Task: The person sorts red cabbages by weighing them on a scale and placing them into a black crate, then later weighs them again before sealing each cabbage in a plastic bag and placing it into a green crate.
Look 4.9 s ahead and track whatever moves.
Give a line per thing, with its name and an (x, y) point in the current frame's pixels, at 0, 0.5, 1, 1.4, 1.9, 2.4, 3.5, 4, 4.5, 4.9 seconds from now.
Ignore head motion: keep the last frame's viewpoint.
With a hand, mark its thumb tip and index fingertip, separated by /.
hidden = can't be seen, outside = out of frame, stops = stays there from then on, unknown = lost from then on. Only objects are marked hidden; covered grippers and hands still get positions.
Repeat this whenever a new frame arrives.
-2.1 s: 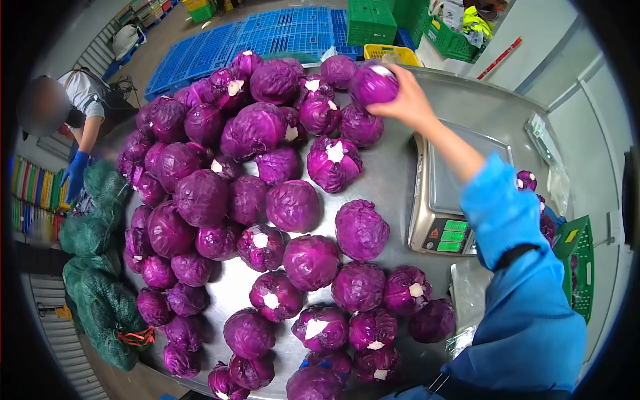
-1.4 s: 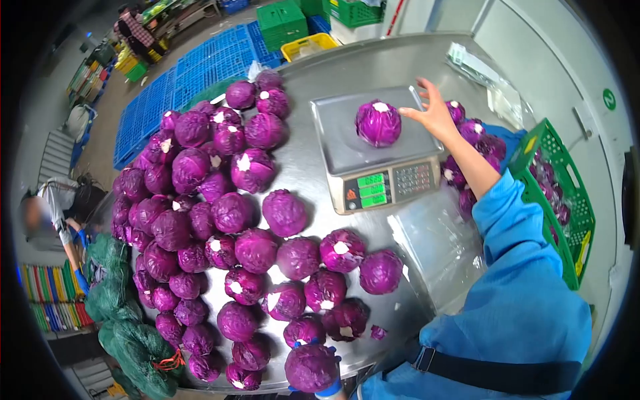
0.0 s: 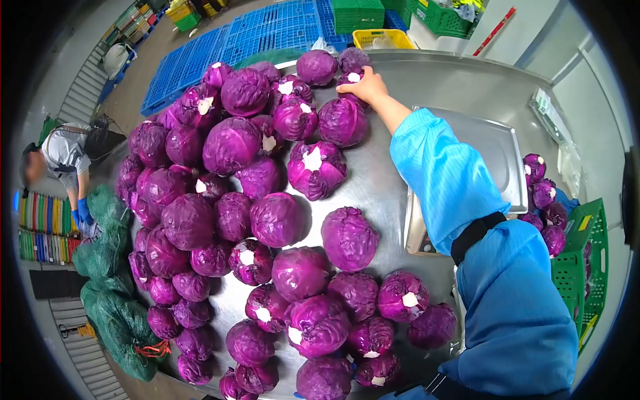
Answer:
red cabbage with white stem: (352, 86) (364, 90) (369, 81) (478, 162) (491, 172) (470, 273) outside hidden hidden hidden
red cabbage: (325, 378) (321, 378) (320, 380) (321, 378) outside outside outside hidden hidden hidden
left hand: (327, 362)/(313, 346) (338, 358)/(324, 342) (334, 352)/(323, 339) (335, 366)/(324, 348) outside outside outside (415, 392)/(408, 386) (369, 385)/(365, 375) (487, 369)/(491, 361)
right hand: (337, 90)/(364, 67) (367, 87)/(386, 63) (356, 74)/(375, 66) (474, 189)/(483, 136) (502, 192)/(506, 140) (501, 257)/(471, 249) outside (454, 349)/(474, 314) (454, 371)/(456, 352) (507, 364)/(510, 355)

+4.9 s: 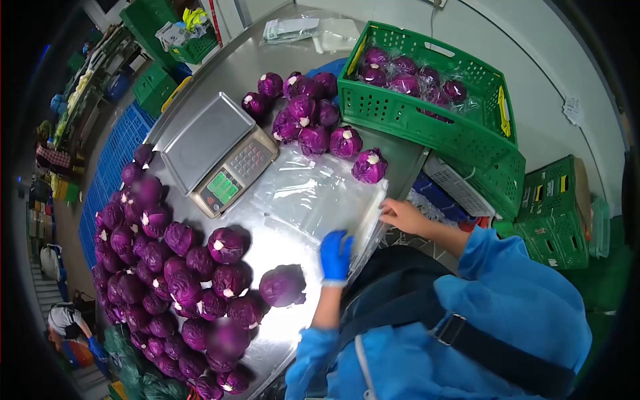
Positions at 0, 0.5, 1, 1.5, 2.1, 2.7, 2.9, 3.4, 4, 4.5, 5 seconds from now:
small red cabbage: (369, 166) (369, 166) (364, 170) (349, 199) (324, 240) (312, 248) stops
clear plastic bag: (335, 208) (346, 224) (310, 227) (320, 227) (345, 225) (344, 234) (346, 215) (326, 230) (329, 236) stops
left hand: (351, 240)/(343, 232) (333, 229)/(334, 225) (327, 230)/(329, 225) (333, 225)/(324, 220) (346, 250)/(332, 219) (326, 249)/(304, 213) (333, 232)/(306, 203) (303, 230)/(293, 216) (296, 232)/(283, 220) (300, 239)/(281, 223) (309, 246)/(284, 228)
right hand: (379, 220)/(380, 210) (354, 226)/(363, 227) (374, 182)/(372, 147) (377, 172)/(362, 178) (354, 240)/(344, 223) (449, 96)/(449, 73) (458, 92)/(472, 80) (445, 92)/(454, 81) (460, 94)/(465, 83) (460, 93)/(464, 79) (421, 81)/(422, 66)

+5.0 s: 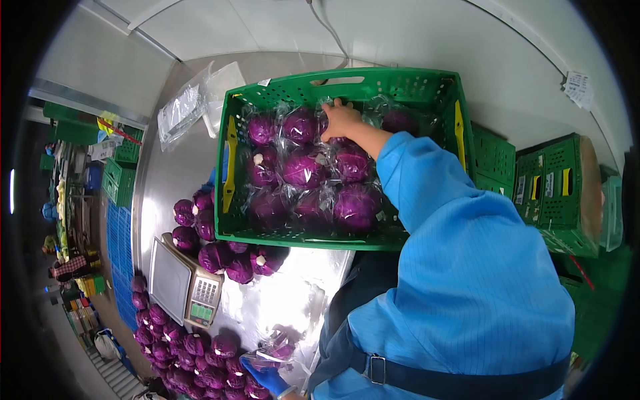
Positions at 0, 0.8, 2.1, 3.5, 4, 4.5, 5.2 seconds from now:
small red cabbage: (278, 347) (278, 347) (278, 347) (278, 347) (278, 347) (278, 347) (301, 342)
small red cabbage: (265, 260) (265, 260) (280, 387) (306, 350) (306, 350) (306, 350) (328, 350)
bagged red cabbage: (399, 122) (405, 128) (399, 148) stops
clear plastic bag: (278, 353) (279, 350) (277, 375) (306, 353) (305, 353) (302, 353) (319, 340)
left hand: (265, 366)/(245, 357) (267, 365)/(243, 359) (282, 387)/(251, 382) (328, 376)/(315, 372) (328, 378)/(313, 376) (328, 380)/(314, 379) (317, 360)/(325, 360)
right hand: (327, 141)/(326, 106) (407, 127)/(406, 91) outside/(259, 386) (328, 353)/(329, 345) (362, 367)/(356, 361) (330, 353)/(320, 364) (321, 329)/(327, 328)

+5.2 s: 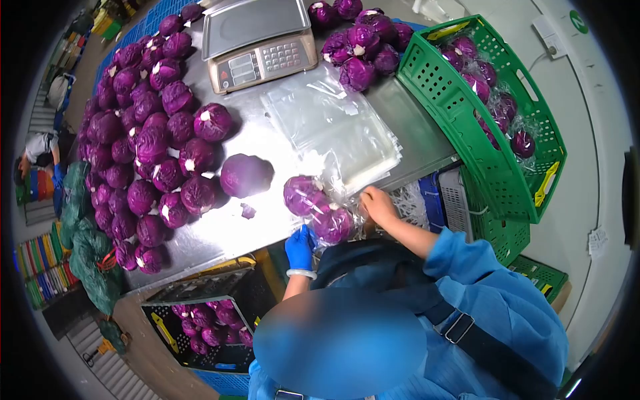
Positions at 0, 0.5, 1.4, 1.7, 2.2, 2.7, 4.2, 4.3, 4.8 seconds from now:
small red cabbage: (303, 195) (304, 188) (558, 112) (529, 137) (520, 135) stops
small red cabbage: (333, 224) (328, 213) (554, 138) (530, 161) (519, 161) stops
clear plastic bag: (322, 210) (317, 203) (555, 121) (528, 148) (520, 145) stops
clear plastic bag: hidden hidden hidden hidden (351, 138) (338, 125) (298, 36) (297, 41) (295, 101)
left hand: (304, 228)/(312, 235) (308, 224)/(301, 220) (546, 163)/(555, 123) (411, 140)/(410, 122) (340, 158)/(339, 156) (340, 173)/(330, 146) (293, 67)/(287, 58) (275, 73)/(274, 69) (275, 127)/(280, 117)
right hand: (360, 193)/(361, 199) (336, 237)/(321, 211) (566, 125)/(562, 108) (532, 142)/(531, 128) (471, 122)/(471, 118) (343, 165)/(338, 169) (286, 40)/(305, 40) (306, 38)/(332, 42) (373, 53)/(349, 32)

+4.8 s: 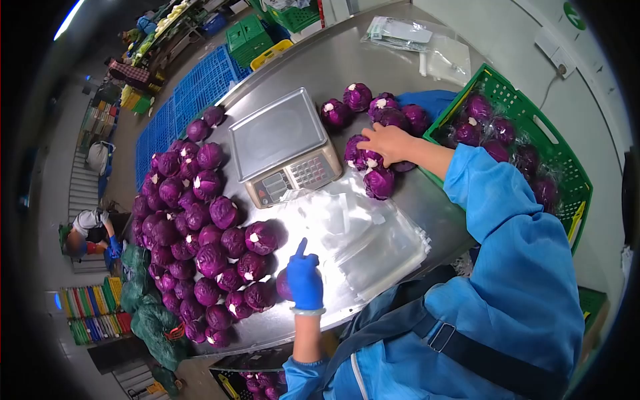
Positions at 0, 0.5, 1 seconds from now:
small red cabbage: (369, 156) (351, 275) (319, 260)
clear plastic bag: (325, 240) (354, 263) (336, 271)
left hand: (313, 265)/(315, 258) (347, 281)/(333, 255) (312, 298)/(300, 260)
right hand: (388, 164)/(361, 147) (362, 279)/(348, 257) (368, 170)/(365, 149)

